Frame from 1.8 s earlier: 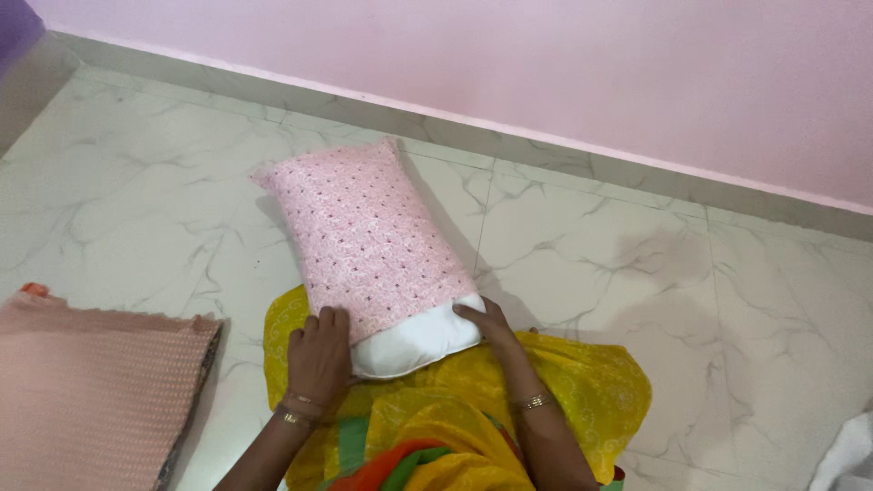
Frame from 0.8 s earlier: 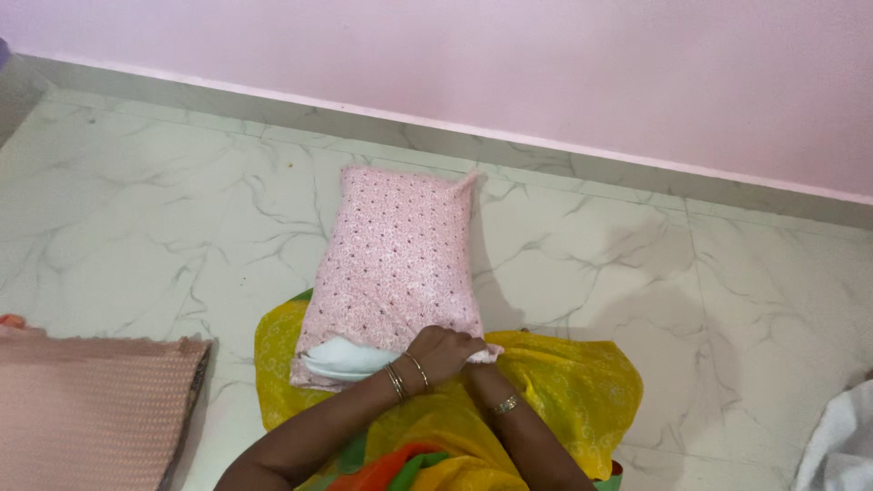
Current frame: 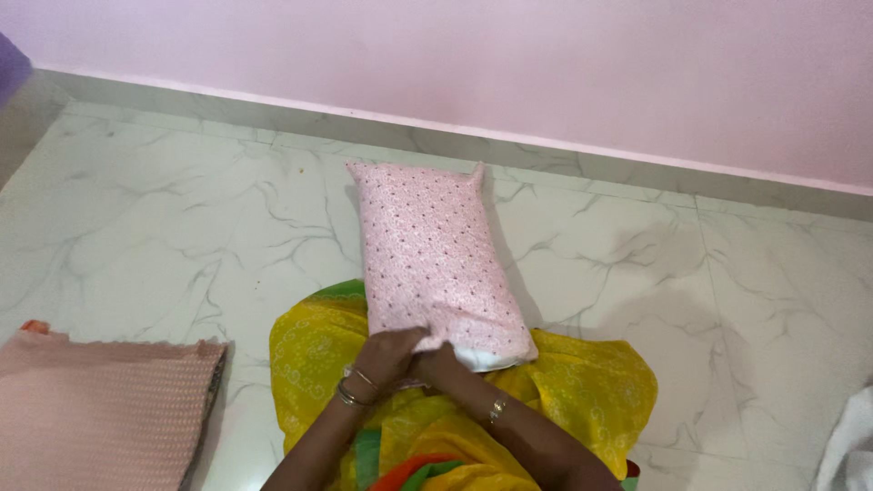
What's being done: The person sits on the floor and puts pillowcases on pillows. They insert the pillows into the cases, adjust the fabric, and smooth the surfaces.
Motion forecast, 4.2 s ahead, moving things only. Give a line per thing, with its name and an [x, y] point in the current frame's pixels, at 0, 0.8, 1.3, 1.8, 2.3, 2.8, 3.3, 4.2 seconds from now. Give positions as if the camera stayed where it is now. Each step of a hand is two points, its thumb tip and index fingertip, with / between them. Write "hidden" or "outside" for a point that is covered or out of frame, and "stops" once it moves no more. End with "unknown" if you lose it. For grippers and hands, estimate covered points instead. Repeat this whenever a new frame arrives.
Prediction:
pillow in pink floral pillowcase: [434, 265] [421, 252] [414, 245] [420, 238] [449, 262] [457, 259] [458, 262] [449, 271]
left hand: [417, 356]/[425, 337] [394, 355]/[395, 348] [439, 363]/[443, 353] [358, 261]/[369, 221] [459, 303]/[453, 269] [463, 253]/[458, 223] [463, 255]/[457, 226] [336, 275]/[316, 279]
right hand: [397, 371]/[399, 338] [484, 314]/[488, 317] [535, 273]/[538, 278] [469, 314]/[495, 296] [556, 276]/[567, 259] [464, 255]/[470, 226] [464, 256]/[469, 227] [523, 254]/[556, 247]

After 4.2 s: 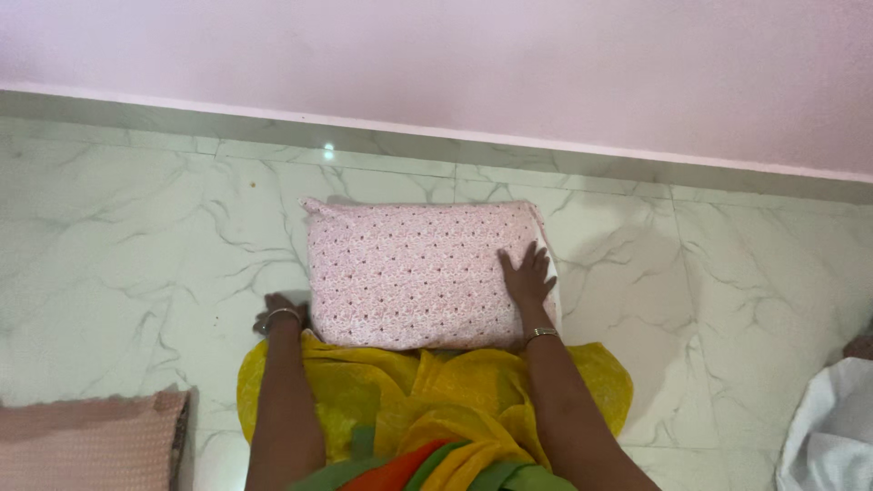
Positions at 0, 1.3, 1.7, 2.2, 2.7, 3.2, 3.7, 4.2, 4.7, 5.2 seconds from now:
pillow in pink floral pillowcase: [426, 276] [371, 275] [378, 267] [380, 264] [369, 253] [368, 250] [364, 249] [360, 247] [362, 249] [374, 265]
left hand: [306, 287]/[285, 291] [501, 245]/[492, 242] [496, 290]/[502, 263] [446, 351]/[466, 319] [471, 323]/[481, 283] [477, 343]/[476, 321] [474, 356]/[482, 339] [478, 360]/[479, 330] [506, 324]/[496, 282] [518, 362]/[503, 333]
right hand: [501, 256]/[534, 246] [467, 299]/[474, 263] [490, 305]/[499, 283] [487, 321]/[491, 319] [487, 309]/[498, 312] [476, 312]/[494, 314] [478, 310]/[483, 304] [484, 279]/[482, 273] [492, 274]/[497, 283] [500, 281]/[510, 261]

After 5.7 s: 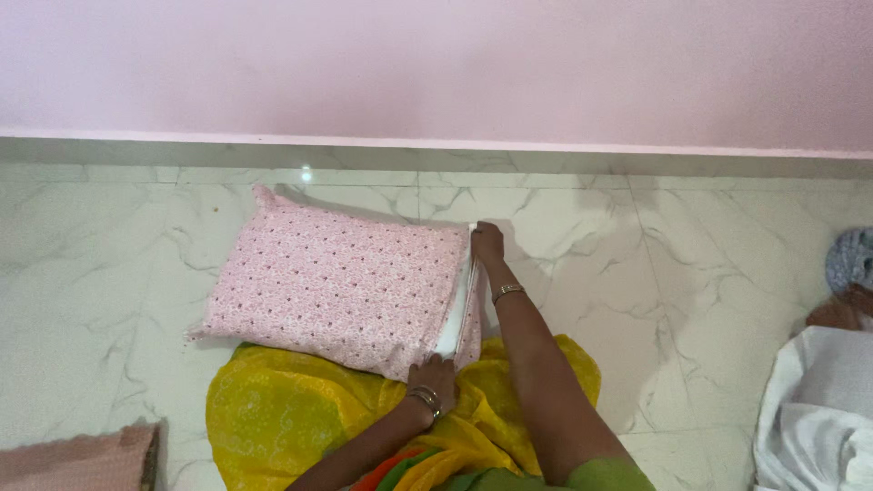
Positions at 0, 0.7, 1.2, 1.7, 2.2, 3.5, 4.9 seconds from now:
pillow in pink floral pillowcase: [349, 286] [362, 280] [365, 278] [367, 283] [366, 279] [361, 274] [369, 276]
left hand: [455, 386]/[447, 371] [457, 368]/[444, 364] [466, 323]/[450, 317] [458, 337]/[447, 338] [456, 345]/[446, 343] [445, 354]/[439, 354] [388, 282]/[379, 247]
right hand: [476, 229]/[472, 227] [480, 212]/[476, 212] [484, 216]/[479, 216] [467, 219]/[468, 217] [469, 220]/[462, 213] [458, 296]/[484, 269] [393, 268]/[415, 235]

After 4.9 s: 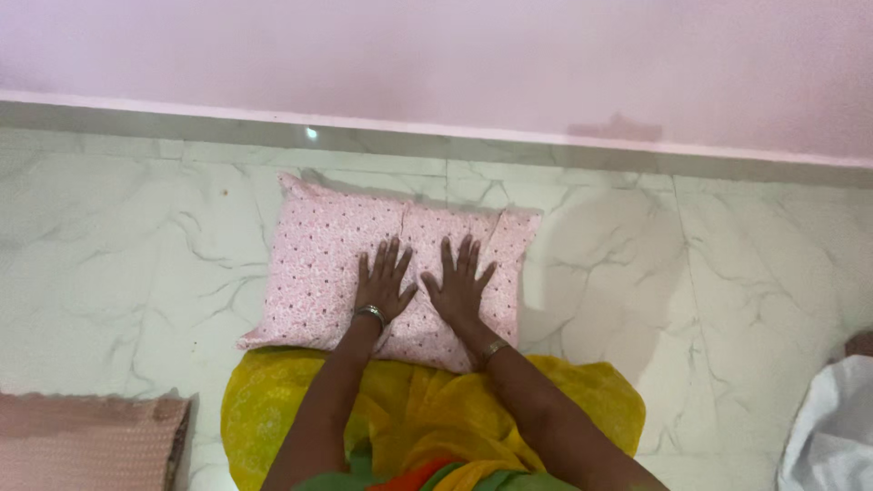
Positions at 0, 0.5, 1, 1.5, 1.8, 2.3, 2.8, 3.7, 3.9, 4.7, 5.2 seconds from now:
pillow in pink floral pillowcase: [396, 278] [394, 271] [397, 282] [386, 296] [396, 299] [400, 288] [407, 278] [405, 291] [404, 296] [405, 305] [447, 314]
left hand: [415, 285]/[407, 247] [414, 282]/[406, 245] [407, 285]/[397, 246] [338, 269]/[294, 244] [338, 279]/[289, 267] [403, 250]/[380, 218] [412, 267]/[411, 229] [404, 258]/[382, 226] [369, 259]/[346, 231] [303, 293]/[270, 287] [364, 304]/[331, 277]
right hand: [423, 273]/[448, 238] [425, 271]/[447, 237] [407, 301]/[424, 262] [420, 299]/[445, 260] [441, 292]/[467, 253] [434, 251]/[444, 214] [394, 258]/[405, 225] [421, 259]/[444, 227] [435, 267]/[461, 235] [495, 300]/[520, 276] [417, 319]/[427, 283]

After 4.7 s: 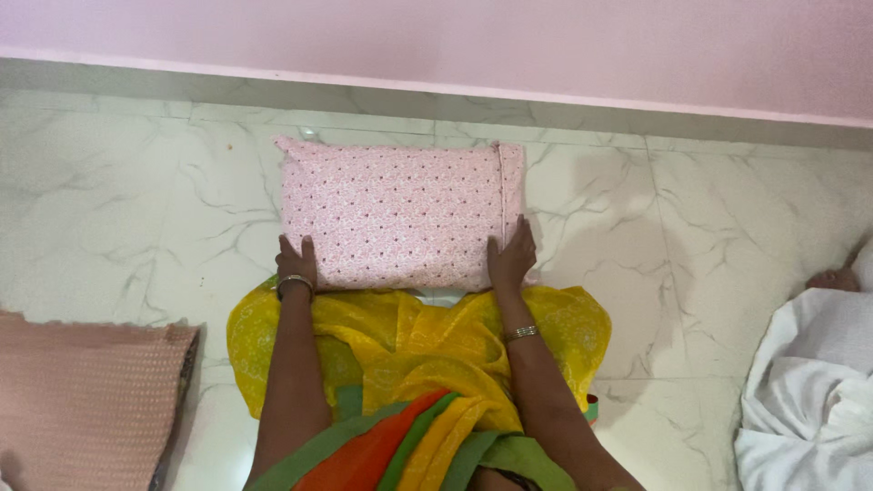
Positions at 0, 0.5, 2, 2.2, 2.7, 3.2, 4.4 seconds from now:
pillow in pink floral pillowcase: [404, 217] [440, 219] [686, 207] stops
peach textured pillowcase: [87, 404] [87, 404] [48, 403] [45, 412] [45, 401] [128, 332] [358, 218]
dark pillow with gold flowers: [183, 396] [183, 396] [161, 461] [164, 471] [185, 345] hidden hidden
left hand: [310, 239]/[278, 236] [366, 250]/[335, 227] [214, 356]/[153, 348] [194, 365]/[134, 364] [181, 371]/[139, 377] [246, 264]/[213, 259] [280, 217]/[246, 216]
right hand: [487, 240]/[510, 218] [415, 255]/[424, 222] [496, 255]/[508, 241] [490, 266]/[500, 251] [476, 283]/[481, 269] [469, 294]/[471, 280] [457, 270]/[461, 259]

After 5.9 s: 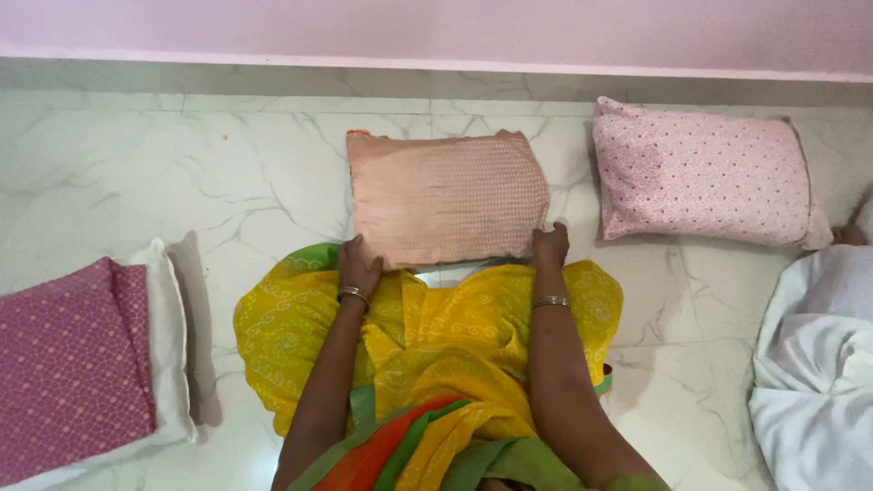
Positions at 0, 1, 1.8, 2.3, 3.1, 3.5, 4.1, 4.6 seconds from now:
peach textured pillowcase: [447, 199] [361, 213] [390, 215] [393, 218] [415, 219] [414, 214] [405, 212] [403, 262]
left hand: [380, 258]/[358, 233] [334, 242]/[346, 232] [446, 316]/[448, 305] [358, 250]/[350, 242] [364, 257]/[360, 241] [388, 270]/[382, 247] [388, 261]/[389, 249] [330, 235]/[340, 236]
right hand: [537, 226]/[558, 219] [394, 269]/[389, 253] [440, 262]/[442, 246] [434, 273]/[438, 260] [501, 237]/[499, 224] [429, 279]/[422, 262] [422, 287]/[420, 266] [474, 358]/[463, 349]

